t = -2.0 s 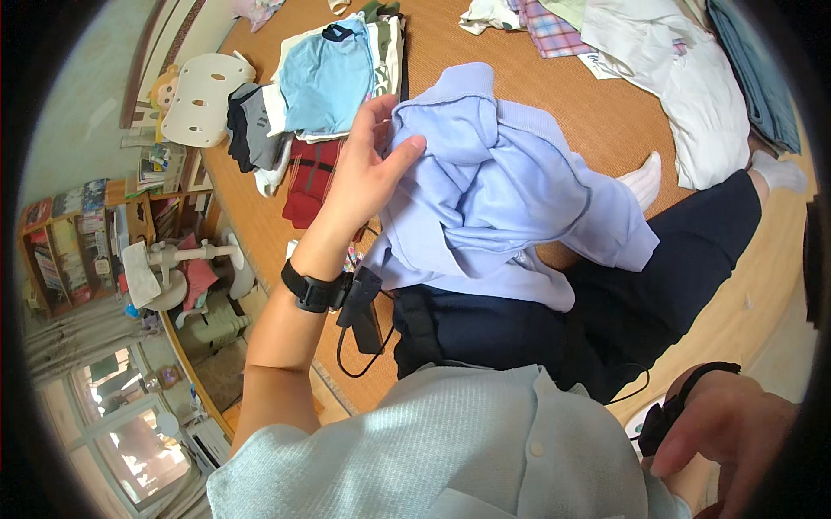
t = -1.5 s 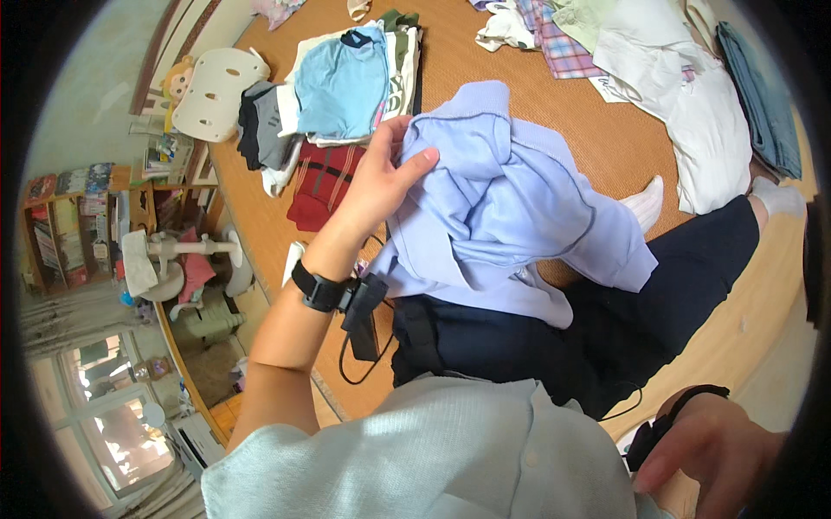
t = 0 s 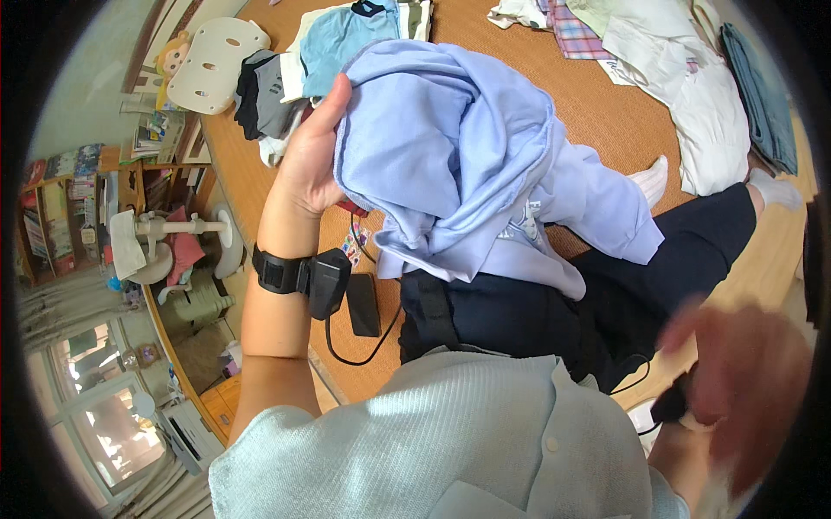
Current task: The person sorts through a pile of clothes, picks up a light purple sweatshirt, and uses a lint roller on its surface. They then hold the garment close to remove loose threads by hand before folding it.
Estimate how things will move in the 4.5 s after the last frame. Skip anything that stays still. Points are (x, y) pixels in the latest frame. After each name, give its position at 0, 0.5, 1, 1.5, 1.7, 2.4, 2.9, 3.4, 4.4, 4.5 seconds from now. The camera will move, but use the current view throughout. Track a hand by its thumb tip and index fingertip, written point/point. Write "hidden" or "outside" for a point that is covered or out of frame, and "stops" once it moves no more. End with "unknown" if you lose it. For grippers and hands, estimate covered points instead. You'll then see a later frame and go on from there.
light purple sweatshirt: (474, 158) (448, 161) (469, 154) (469, 163) (468, 165) (460, 166) (445, 169) (447, 160) stops
left hand: (332, 75)/(394, 75) (340, 120)/(375, 102) (367, 138)/(399, 136) (354, 158)/(408, 145) (332, 152)/(383, 127) (368, 230)/(402, 187) (323, 194)/(371, 164) (366, 206)/(373, 155) (386, 219)/(394, 159) (385, 220)/(393, 159)
right hand: (655, 329)/(639, 322) (535, 189)/(507, 184) (532, 201)/(514, 183) (477, 312)/(447, 299) (470, 317)/(442, 311) (465, 312)/(427, 278) (475, 271)/(449, 267) (473, 208)/(455, 204) (488, 164)/(494, 161) (493, 163)/(499, 159)

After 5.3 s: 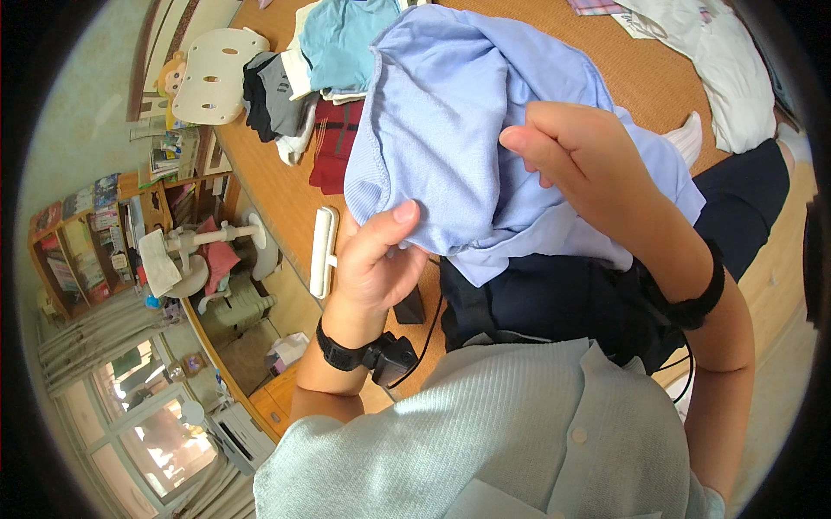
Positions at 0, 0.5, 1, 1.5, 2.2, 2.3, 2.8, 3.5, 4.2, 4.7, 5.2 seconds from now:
light purple sweatshirt: (480, 140) (480, 138) (484, 141) (495, 133) (497, 123) (498, 123) (499, 125) (508, 124) (501, 128) stops
left hand: (401, 209)/(412, 146) (365, 177)/(417, 137) (383, 161)/(433, 108) (456, 167)/(454, 84) (447, 145)/(466, 105) (450, 148)/(464, 105) (458, 151)/(455, 79) (463, 149)/(463, 87) (409, 139)/(440, 95) (408, 141)/(436, 88) (397, 139)/(423, 91)
right hand: (508, 138)/(548, 158) (508, 220)/(517, 214) (534, 219)/(527, 213) (569, 220)/(559, 211) (545, 197)/(546, 191) (548, 195)/(545, 192) (565, 198)/(568, 198) (563, 206)/(560, 207) (566, 175)/(562, 176) (547, 183)/(549, 188) (544, 201)/(540, 192)

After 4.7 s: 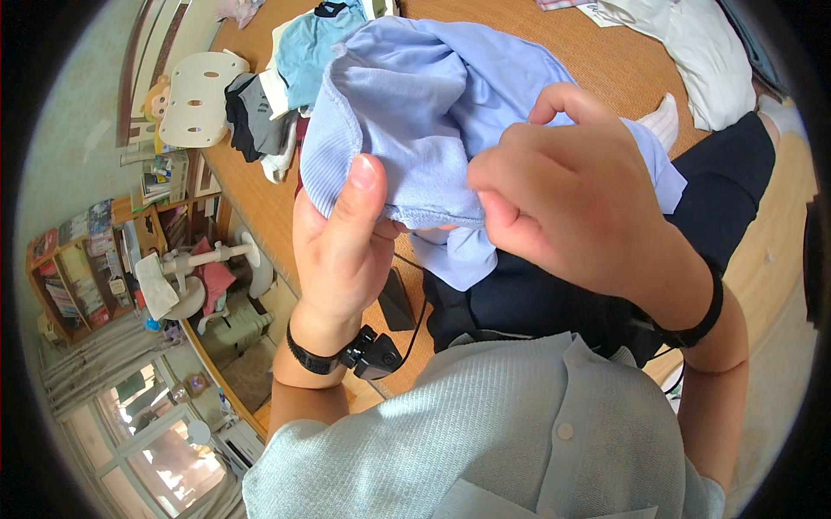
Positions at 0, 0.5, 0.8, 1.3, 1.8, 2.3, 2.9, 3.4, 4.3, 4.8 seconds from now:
light purple sweatshirt: (444, 127) (441, 127) (441, 127) (442, 128) (448, 130) (447, 127) (446, 122) (446, 123) (460, 136) (472, 134)
left hand: (352, 153)/(385, 100) (345, 152)/(375, 104) (340, 156)/(371, 108) (336, 162)/(367, 112) unknown
right hand: (499, 177)/(495, 181) (498, 195)/(487, 186) (502, 188)/(491, 179) (516, 171)/(507, 172) (491, 207)/(495, 211) (510, 194)/(505, 200) (483, 193)/(487, 200) (508, 179)/(506, 178) (753, 139)/(746, 153) (760, 292)/(761, 289)

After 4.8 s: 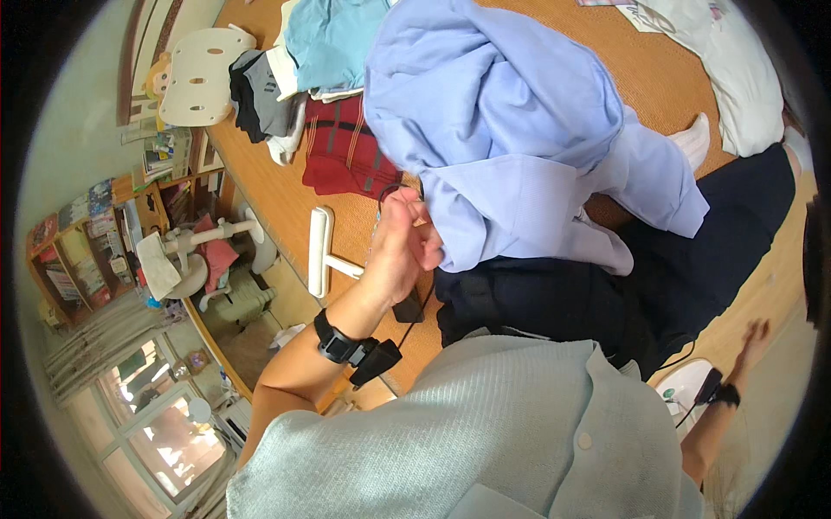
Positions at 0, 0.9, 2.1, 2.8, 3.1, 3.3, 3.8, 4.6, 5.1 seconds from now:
left hand: (374, 194)/(424, 200) (345, 131)/(436, 104) (336, 127)/(449, 102) (350, 138)/(458, 100) unknown
right hand: (761, 322)/(763, 318) (532, 302)/(471, 248) (539, 211)/(539, 208) (572, 190)/(576, 195) (584, 197)/(591, 198) (565, 196)/(571, 204) (586, 211)/(599, 215) (579, 222)/(579, 223) (579, 221)/(580, 227)

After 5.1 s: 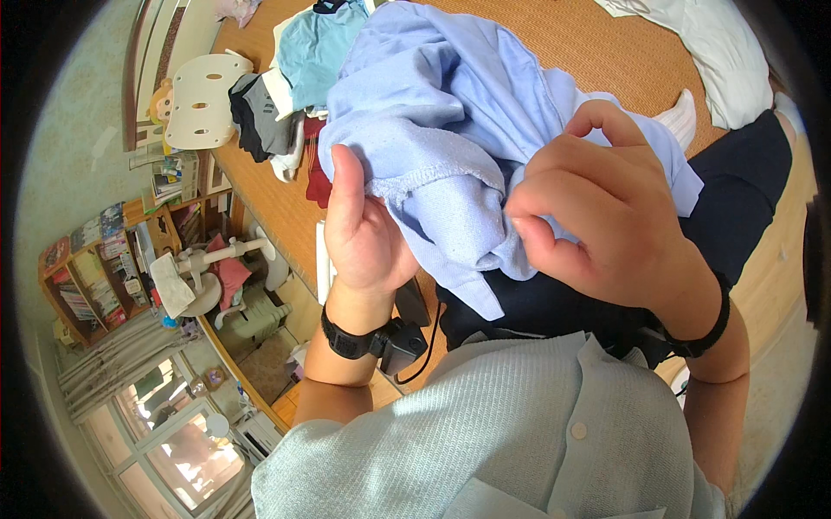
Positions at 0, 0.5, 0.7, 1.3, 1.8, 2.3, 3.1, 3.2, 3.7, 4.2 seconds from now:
light purple sweatshirt: (461, 136) (464, 136) (466, 138) (467, 140) (469, 141) (461, 149) (501, 170) (501, 169) (495, 166) (482, 154)
right hand: (542, 205)/(537, 210) (543, 210)/(537, 209) (543, 215)/(540, 217) (556, 208)/(553, 204) (560, 212)/(558, 209) (565, 219)/(569, 224) (603, 196)/(605, 203) (630, 189)/(641, 197) (566, 211)/(572, 202) (584, 177)/(587, 179)

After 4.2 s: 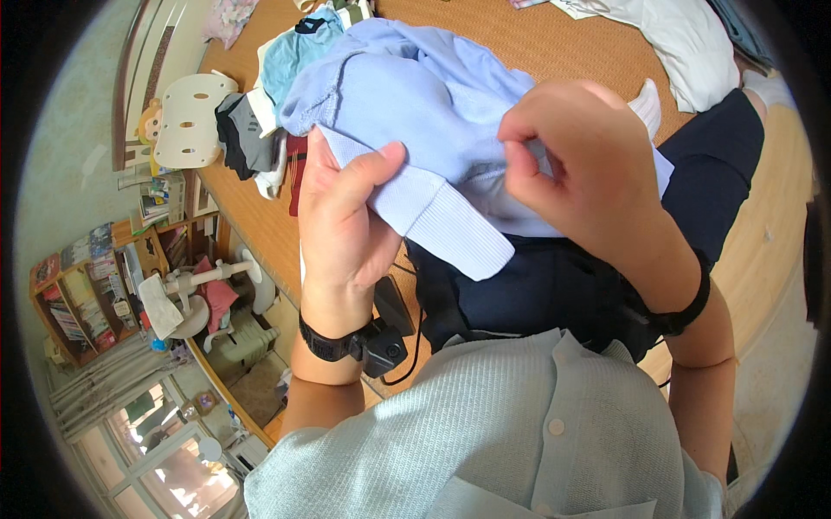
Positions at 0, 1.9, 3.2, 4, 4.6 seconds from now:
light purple sweatshirt: (431, 130) (445, 120) hidden (446, 127) (448, 136)
left hand: (388, 146)/(375, 85) (308, 120)/(335, 88) unknown
right hand: (525, 141)/(524, 137) (522, 97)/(522, 104) (482, 84)/(473, 76) (751, 166)/(755, 151) (476, 110)/(492, 51)

